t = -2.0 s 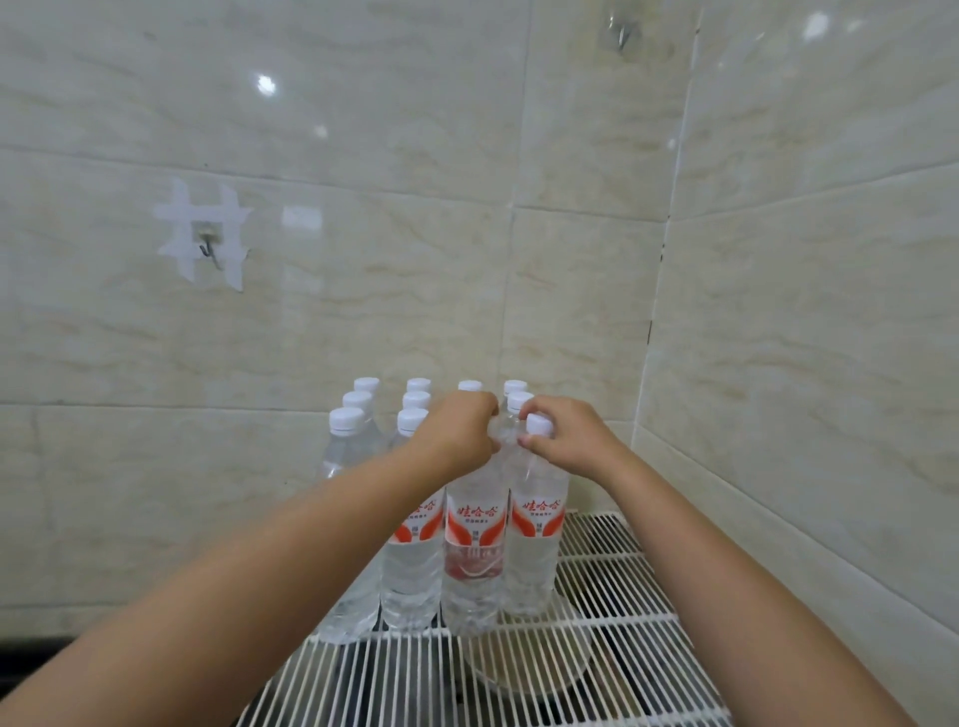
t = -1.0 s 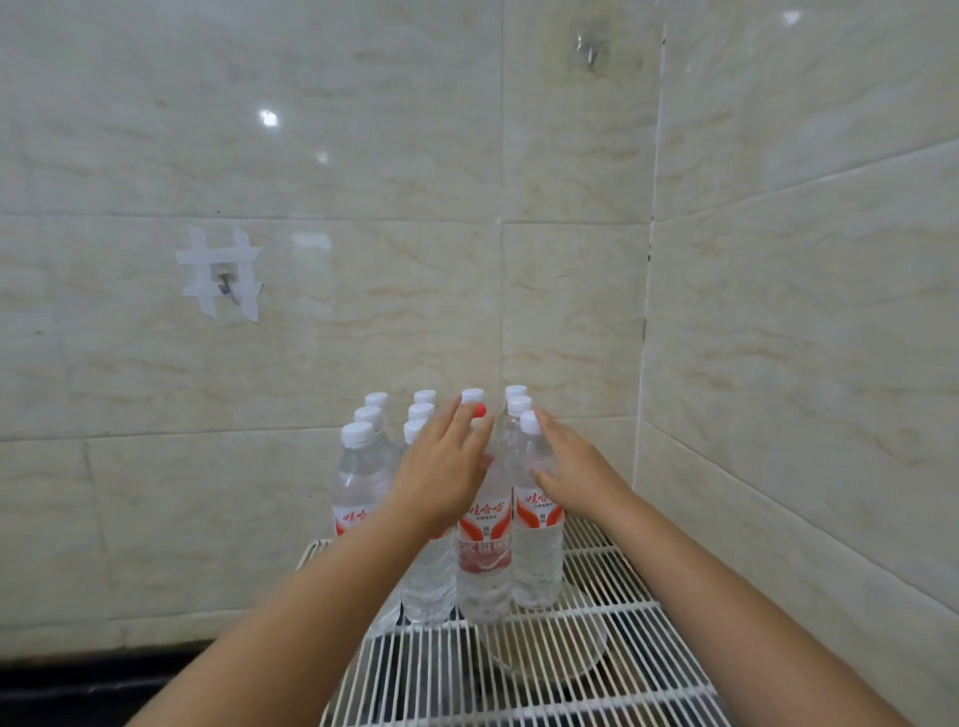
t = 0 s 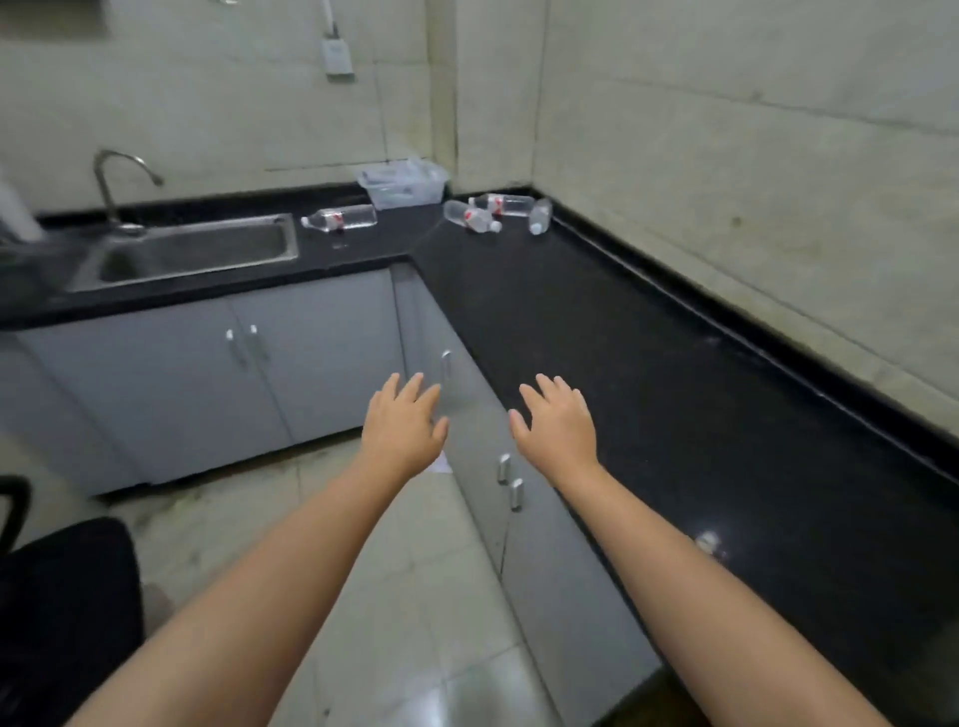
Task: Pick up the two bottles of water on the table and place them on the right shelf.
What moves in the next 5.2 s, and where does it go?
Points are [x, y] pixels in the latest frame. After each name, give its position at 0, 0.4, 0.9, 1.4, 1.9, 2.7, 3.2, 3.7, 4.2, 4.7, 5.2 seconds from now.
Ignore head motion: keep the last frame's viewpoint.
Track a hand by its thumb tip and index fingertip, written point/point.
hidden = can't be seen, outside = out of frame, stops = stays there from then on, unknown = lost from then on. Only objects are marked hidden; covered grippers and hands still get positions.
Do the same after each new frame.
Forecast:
clear water bottle with red-white label: [342, 219] [342, 219] [342, 219] [342, 219] [337, 216] [342, 217] [336, 233] [333, 237] [355, 218] [444, 180] [617, 115]
clear water bottle with red-white label: [470, 217] [470, 217] [470, 217] [470, 217] [469, 215] [415, 228] [395, 247] [396, 252] [405, 245] [513, 245] [865, 278]
left hand: [444, 411]/[435, 375] [327, 373]/[326, 359] [328, 274]/[323, 263] [343, 221]/[341, 213] [374, 209]/[362, 204] [366, 212]/[359, 226] [346, 225]/[337, 210] [346, 229]/[335, 214] [366, 219]/[367, 199] [474, 201]/[489, 159] [664, 184]/[734, 54]
right hand: [513, 439]/[522, 423] [393, 370]/[406, 349] [377, 267]/[386, 255] [386, 228]/[395, 221] [444, 208]/[455, 200] [399, 227]/[390, 222] [387, 220]/[404, 215] [378, 238]/[392, 219] [391, 225]/[408, 206] [476, 208]/[512, 167] [712, 151]/outside

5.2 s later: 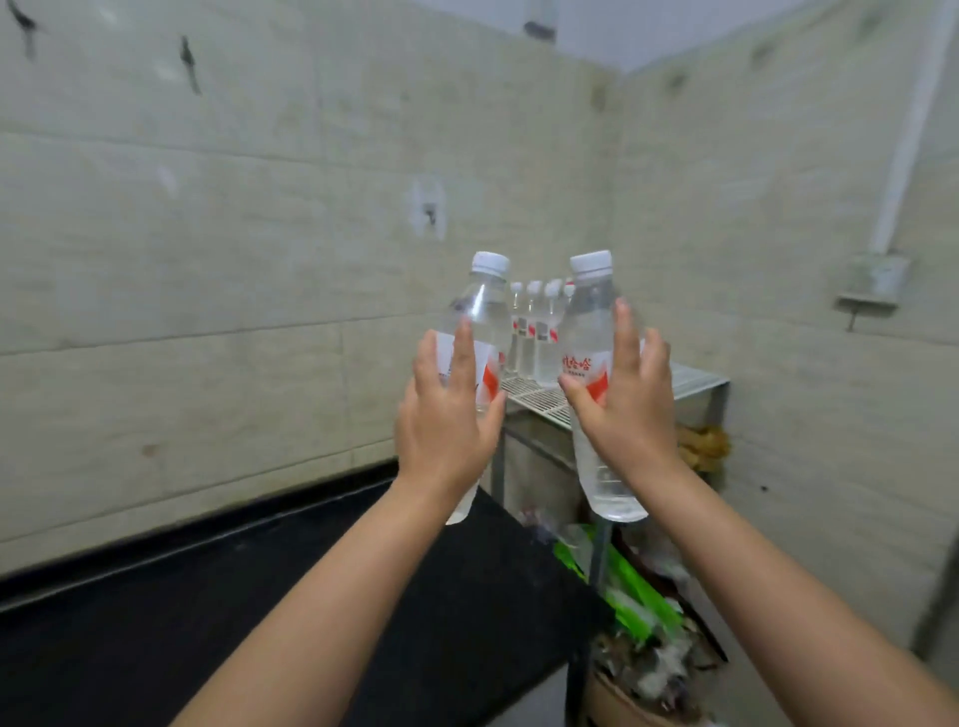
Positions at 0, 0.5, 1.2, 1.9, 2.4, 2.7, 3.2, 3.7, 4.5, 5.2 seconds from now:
clear water bottle with red-white label: [470, 387] [585, 306] [591, 322] [600, 333] [597, 332] [591, 335] [600, 331] stops
clear water bottle with red-white label: [602, 387] [655, 301] [612, 330] [622, 333] [620, 334] [621, 333] [621, 332] [623, 331] [610, 328] [615, 326]
left hand: [506, 407]/[465, 331] [603, 324]/[572, 275] [582, 329]/[557, 304] [582, 303]/[551, 293] [573, 297]/[566, 292] [576, 301]/[561, 288] [585, 305]/[575, 287] [580, 302]/[566, 287] stops
right hand: [560, 375]/[617, 292] [631, 292]/[671, 246] [594, 328]/[606, 300] [601, 297]/[603, 284] [598, 293]/[598, 292] [601, 292]/[601, 297] [602, 295]/[594, 297] [603, 293]/[589, 283] [588, 297]/[577, 286] [590, 295]/[582, 281]

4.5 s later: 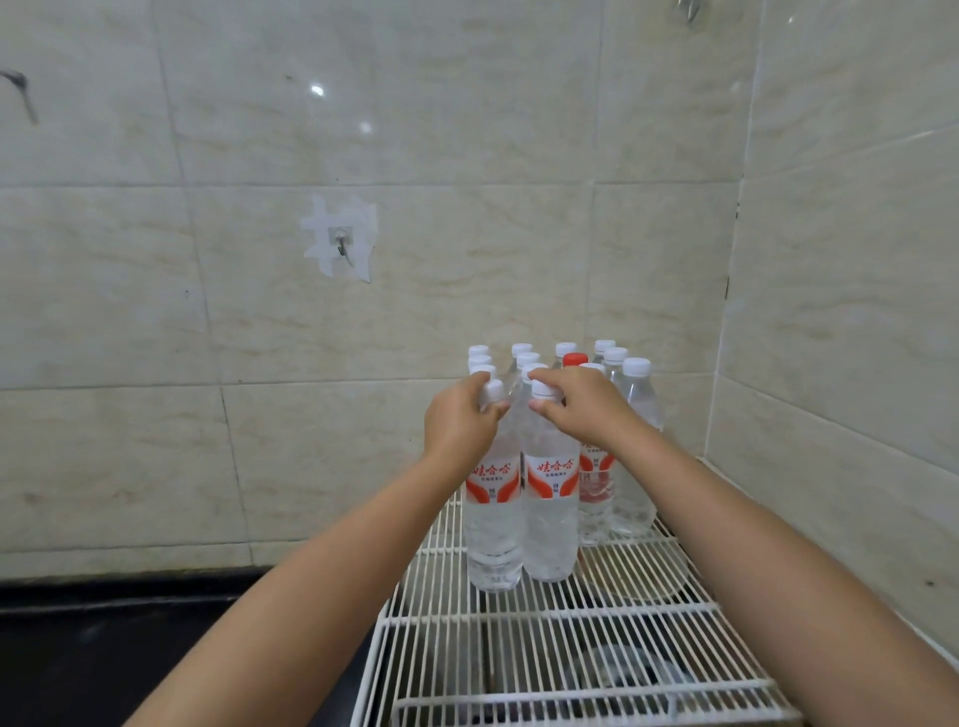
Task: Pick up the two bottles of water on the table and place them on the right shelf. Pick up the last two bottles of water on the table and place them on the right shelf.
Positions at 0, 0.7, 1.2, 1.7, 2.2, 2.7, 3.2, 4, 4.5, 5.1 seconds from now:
left hand: [503, 396]/[481, 364] [512, 405]/[491, 369] [209, 490]/[220, 451] outside outside outside outside outside outside outside
right hand: [527, 396]/[524, 368] [536, 393]/[536, 360] [290, 491]/[317, 473] outside outside outside outside outside outside outside

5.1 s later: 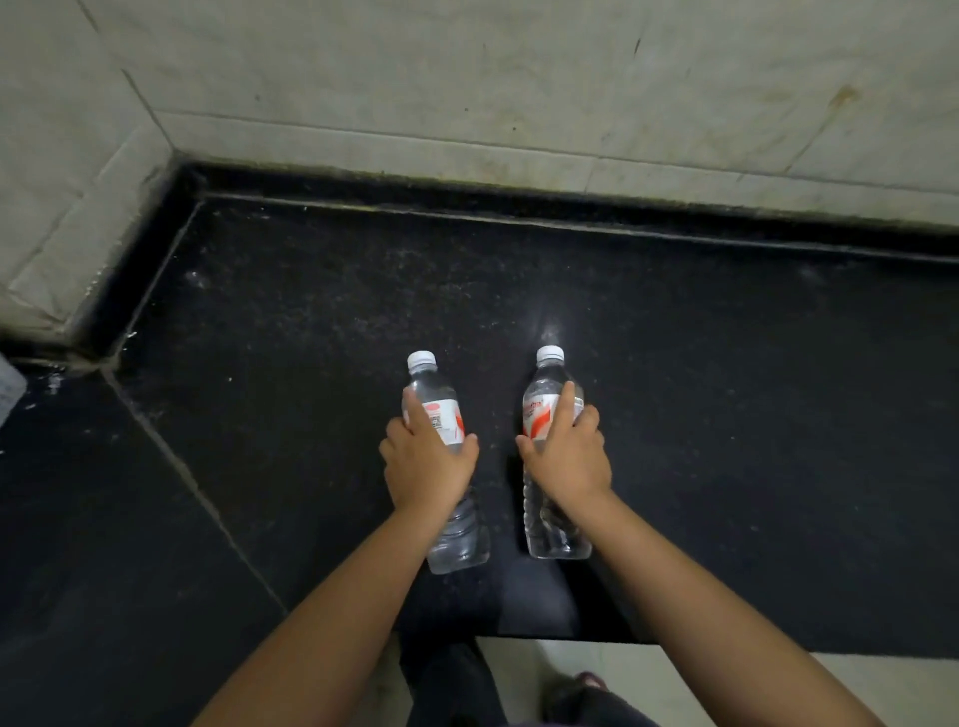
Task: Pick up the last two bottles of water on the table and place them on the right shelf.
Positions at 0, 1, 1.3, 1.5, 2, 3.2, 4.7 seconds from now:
clear water bottle with red-white label: [444, 462] outside outside outside outside outside outside
clear water bottle with red-white label: [554, 454] outside outside outside outside outside outside
left hand: [472, 436]/[399, 387] outside outside outside outside outside outside
right hand: [519, 434]/[574, 378] outside unknown

